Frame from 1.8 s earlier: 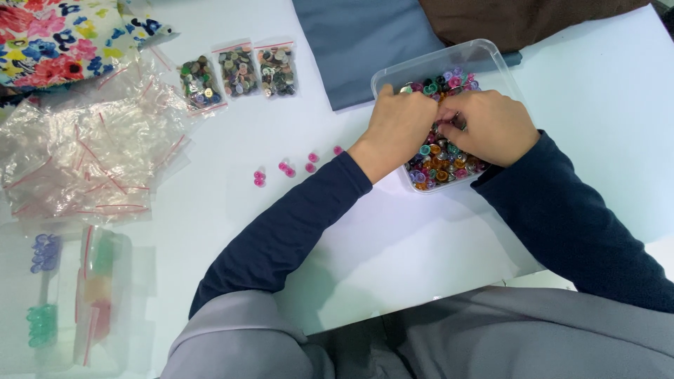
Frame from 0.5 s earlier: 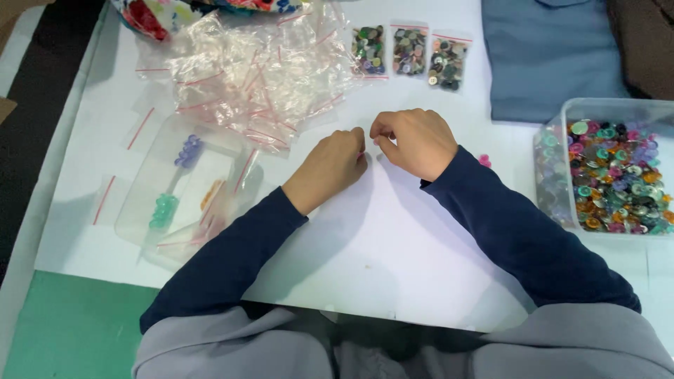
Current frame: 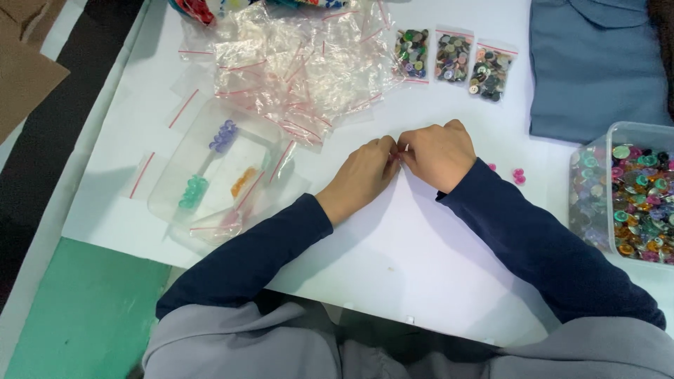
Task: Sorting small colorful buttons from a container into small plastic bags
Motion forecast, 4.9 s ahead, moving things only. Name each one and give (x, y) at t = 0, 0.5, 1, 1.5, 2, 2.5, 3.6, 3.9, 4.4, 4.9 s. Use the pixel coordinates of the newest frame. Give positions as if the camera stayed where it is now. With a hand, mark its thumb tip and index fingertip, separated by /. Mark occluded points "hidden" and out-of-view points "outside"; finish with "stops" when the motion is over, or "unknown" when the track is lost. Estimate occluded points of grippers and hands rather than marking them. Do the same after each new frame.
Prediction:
small clear zip bag with red seal: hidden hidden hidden (389, 154) (437, 132) (424, 112) (387, 152) (396, 178) (403, 184) (405, 184)
pair of pink buttons: (397, 154) (397, 157) (397, 157) (397, 157) (397, 157) (397, 157) (424, 101) (415, 128) (417, 141) (413, 147)
left hand: (392, 161)/(391, 155) (362, 156)/(362, 129) (361, 154)/(355, 120) (394, 159)/(392, 146) (454, 130)/(434, 100) (412, 117)/(418, 116) (386, 135)/(389, 132) (414, 154)/(405, 153) (425, 161)/(415, 152) (425, 168)/(410, 162)
right hand: (411, 154)/(408, 152) (382, 130)/(369, 115) (373, 122)/(357, 109) (432, 100)/(423, 114) (467, 118)/(456, 118) (444, 111)/(455, 113) (424, 105)/(413, 95) (416, 133)/(404, 125) (422, 141)/(411, 141) (418, 148)/(400, 143)

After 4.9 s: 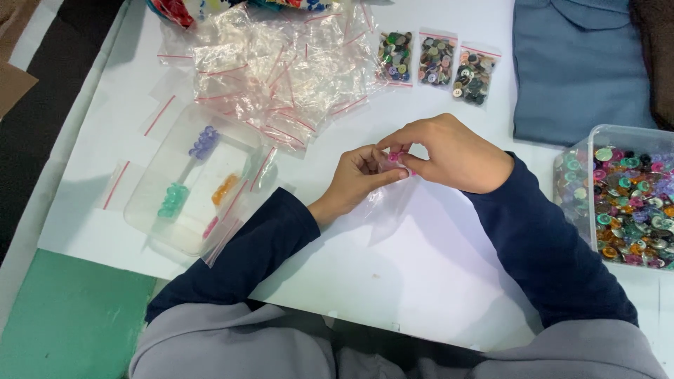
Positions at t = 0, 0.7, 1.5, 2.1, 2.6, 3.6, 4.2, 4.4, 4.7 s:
small clear zip bag with red seal: (389, 192) (389, 193) (385, 178) (387, 175) (388, 184) (384, 173) stops
pair of pink buttons: (395, 156) (392, 166) (407, 143) (411, 155) (405, 148) (415, 151) (408, 154) stops
left hand: (409, 175)/(394, 169) (410, 178)/(394, 166) (403, 156)/(403, 146) (401, 161)/(394, 153) (408, 169)/(397, 158) (401, 168)/(398, 147) stops
right hand: (400, 156)/(382, 151) (404, 161)/(410, 175) (417, 144)/(416, 144) (419, 152)/(419, 162) (411, 148)/(407, 149) (423, 149)/(420, 153) (418, 153)/(419, 157) stops

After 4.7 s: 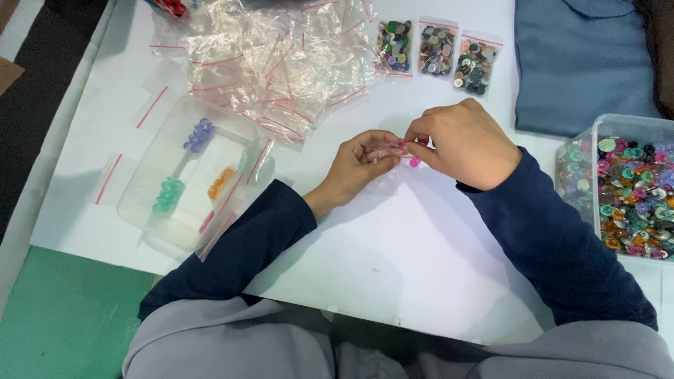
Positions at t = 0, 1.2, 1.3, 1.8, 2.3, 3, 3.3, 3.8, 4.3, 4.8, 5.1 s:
small clear zip bag with red seal: (383, 168) (392, 171) (391, 169) (388, 165) (383, 167) (389, 166) (390, 162) (382, 155) (377, 148) (429, 170) (417, 157)
pair of pink buttons: (403, 145) (402, 145) (397, 145) (406, 147) (400, 150) (392, 154) (395, 171) (382, 181) (376, 175) (416, 193) (405, 180)
pair of pink buttons: (414, 162) (414, 162) (414, 162) (414, 162) (414, 162) (414, 162) (414, 162) (414, 162) (435, 156) (460, 148) (412, 174)
left hand: (399, 162)/(399, 138) (404, 155)/(405, 138) (402, 152)/(403, 137) (397, 142)/(402, 136) (395, 138)/(399, 140) (392, 130)/(404, 132) (377, 123)/(413, 144) (376, 116)/(406, 128) (373, 113)/(395, 124) (437, 157)/(450, 148) (418, 127)/(435, 131)
right hand: (413, 145)/(416, 149) (405, 137)/(408, 146) (401, 141)/(406, 144) (409, 152)/(402, 142) (402, 147)/(403, 145) (404, 147)/(401, 148) (415, 143)/(408, 143) (408, 133)/(407, 114) (424, 171)/(419, 171) (466, 153)/(451, 138) (474, 143)/(464, 130)

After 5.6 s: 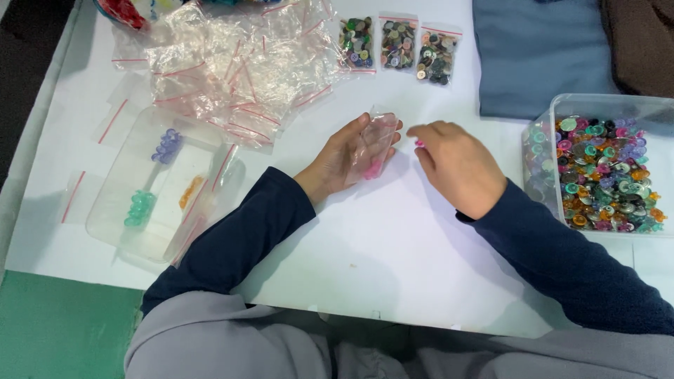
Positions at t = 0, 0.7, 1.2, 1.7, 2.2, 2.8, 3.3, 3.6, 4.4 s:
small clear zip bag with red seal: (372, 148) (390, 172) (383, 154) (394, 168) (386, 157) (396, 166) (387, 141) (385, 134) (397, 121)
pair of pink buttons: (370, 174) (374, 194) (375, 183) hidden hidden hidden hidden hidden hidden
pair of pink buttons: (420, 143) (387, 191) hidden hidden hidden hidden hidden hidden hidden
pair of pink buttons: (441, 155) (441, 155) (429, 146) (419, 136) (383, 181) hidden hidden hidden hidden
pair of pink buttons: hidden hidden hidden hidden hidden (424, 133) (388, 162) hidden hidden
left hand: (368, 112)/(387, 120) (390, 147)/(414, 159) (377, 114)/(413, 131) (392, 148)/(419, 152) (379, 118)/(413, 138) (394, 144)/(419, 146) (372, 100)/(405, 119) (362, 94)/(402, 101) (391, 147)/(383, 144)
right hand: (416, 150)/(411, 136) (417, 148)/(413, 150) (442, 171)/(434, 167) (417, 144)/(416, 130) (474, 160)/(477, 146) (426, 138)/(422, 127) (426, 126)/(435, 93) (390, 161)/(388, 152) (399, 144)/(396, 137)

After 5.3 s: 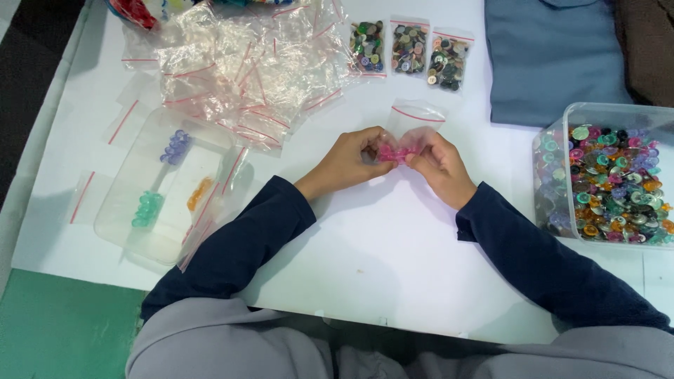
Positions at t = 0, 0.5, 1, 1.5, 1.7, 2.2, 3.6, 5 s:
small clear zip bag with red seal: (409, 132) (411, 128) (416, 127) (413, 133) (414, 136) (409, 126) (394, 132) (400, 129)
left hand: (395, 164)/(392, 152) (399, 167)/(393, 150) (397, 155)/(396, 147) (395, 154)/(393, 148) (396, 155)/(394, 150) (392, 150)/(390, 145) (390, 153)/(385, 152) (400, 165)/(399, 154)

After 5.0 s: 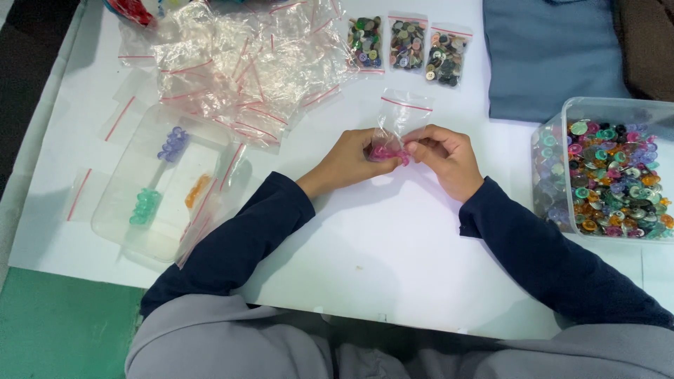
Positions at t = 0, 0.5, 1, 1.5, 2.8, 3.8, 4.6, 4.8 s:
small clear zip bag with red seal: (399, 127) (400, 126) (401, 127) (405, 128) stops
left hand: (400, 163)/(398, 152) (404, 165)/(397, 151) (406, 165)/(399, 149) (405, 168)/(398, 150) (405, 165)/(399, 152) (408, 169)/(397, 143) (404, 156)/(391, 147) (394, 146)/(392, 140)

